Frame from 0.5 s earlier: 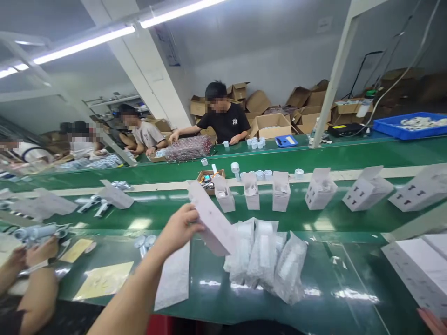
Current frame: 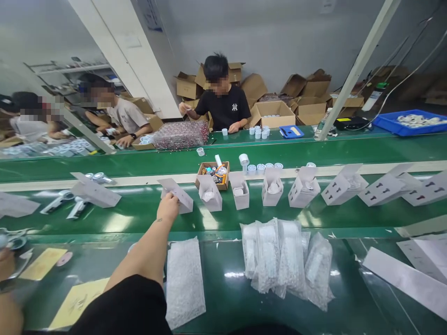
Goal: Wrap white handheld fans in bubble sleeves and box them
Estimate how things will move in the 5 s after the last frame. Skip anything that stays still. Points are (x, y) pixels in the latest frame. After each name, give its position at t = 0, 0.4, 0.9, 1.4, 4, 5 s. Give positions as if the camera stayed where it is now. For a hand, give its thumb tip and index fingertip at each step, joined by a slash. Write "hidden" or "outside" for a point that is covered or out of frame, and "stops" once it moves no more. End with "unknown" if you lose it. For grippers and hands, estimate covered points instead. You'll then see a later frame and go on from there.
white product box: (177, 195) (195, 197) stops
white product box: hidden hidden (374, 271) (404, 277) (160, 201) (170, 204)
bubble-wrapped white fan: (267, 254) (268, 249) (287, 244) (363, 256) hidden hidden
bubble sleeve: (185, 281) (185, 281) (185, 281) (185, 281) (185, 281) (184, 293)
left hand: (178, 202)/(179, 203) (272, 248)/(267, 243) (307, 253)/(294, 231) (389, 282)/(389, 277) (163, 210)/(166, 206) outside/(191, 330)

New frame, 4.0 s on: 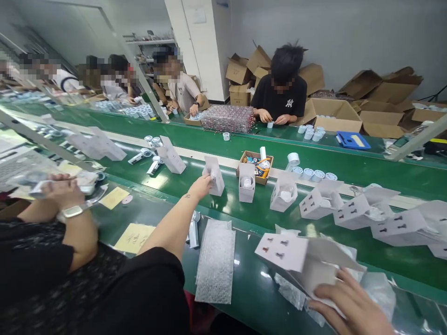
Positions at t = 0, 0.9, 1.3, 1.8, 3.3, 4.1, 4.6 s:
white product box: (214, 177) (248, 188) stops
white handheld fan: (195, 229) (195, 229) (195, 229) (195, 226) (255, 333) outside (252, 316)
bubble sleeve: (216, 261) (218, 266) (230, 260) (218, 251) (230, 263) (231, 314) (251, 333)
left hand: (210, 185)/(211, 182) (208, 303)/(216, 299) (233, 287)/(232, 286) (198, 232)/(193, 240) (227, 291)/(228, 299) (254, 306)/(250, 312) outside/(254, 269)

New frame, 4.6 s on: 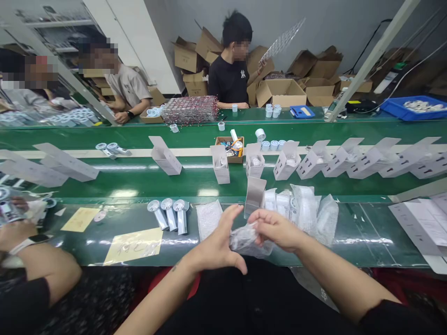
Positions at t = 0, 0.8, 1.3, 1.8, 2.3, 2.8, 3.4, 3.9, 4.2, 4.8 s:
white product box: (254, 197) (257, 197) (250, 201) (196, 169) (215, 165) stops
white handheld fan: (250, 238) (263, 198) (251, 204) (196, 170) hidden hidden hidden hidden hidden hidden
white handheld fan: (182, 215) (182, 215) (182, 215) (199, 214) (218, 212) (245, 251) (261, 252) (265, 249) (250, 244) (191, 204)
bubble sleeve: (250, 240) (263, 198) (251, 204) (196, 170) hidden hidden hidden hidden hidden hidden
bubble sleeve: (209, 220) (209, 220) (209, 220) (209, 220) (210, 227) (219, 219) (223, 219) (241, 224) (252, 236) (192, 204)
left hand: (250, 261)/(245, 214) (254, 199)/(254, 199) (236, 203)/(236, 202) unknown
right hand: (252, 230)/(249, 227) (254, 209)/(257, 191) (252, 212)/(250, 193) (201, 177)/(198, 163) (210, 209)/(215, 210) (245, 250)/(237, 235) (256, 242)/(251, 229) (261, 235)/(268, 240) (262, 236)/(269, 241) (184, 177)/(189, 176)

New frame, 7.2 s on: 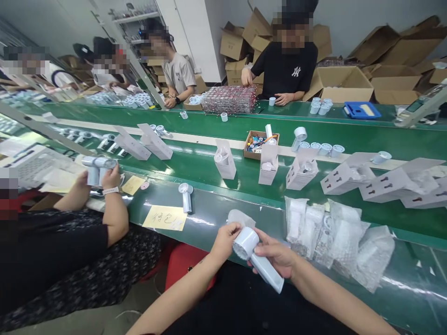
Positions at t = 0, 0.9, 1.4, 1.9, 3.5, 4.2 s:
white product box: (156, 142) (156, 142) (156, 142) (156, 142) (175, 150) (196, 154)
white handheld fan: (257, 258) (277, 264) (272, 259) (253, 250) (161, 217) (206, 154)
bubble sleeve: (240, 221) (254, 227) (256, 230) (255, 257) (143, 207) (201, 152)
left hand: (241, 229)/(241, 234) (256, 245)/(256, 248) (258, 250)/(258, 257) (253, 271)/(246, 229) (118, 185)/(129, 190) (201, 155)/(199, 153)
right hand: (257, 250)/(250, 234) (276, 250)/(274, 244) (274, 246)/(281, 250) (272, 254)/(278, 263) (184, 159)/(182, 145) (202, 167)/(201, 153)

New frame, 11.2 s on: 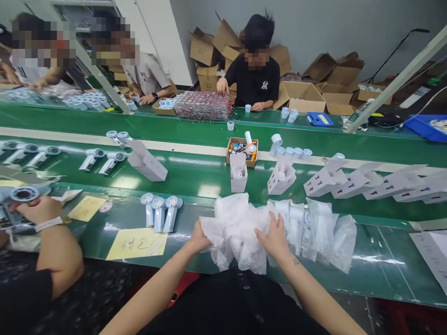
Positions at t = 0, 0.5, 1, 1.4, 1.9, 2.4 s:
white handheld fan: (172, 213) (172, 213) (184, 219) (197, 225) (238, 246) (251, 269)
bubble sleeve: (212, 231) (204, 241) (193, 255) (182, 269) (182, 249) (210, 223)
right hand: (257, 229)/(269, 213) (261, 233)/(268, 215) (258, 239)/(256, 227) (204, 226)/(207, 221) (239, 238)/(234, 230) (249, 264)/(239, 249)

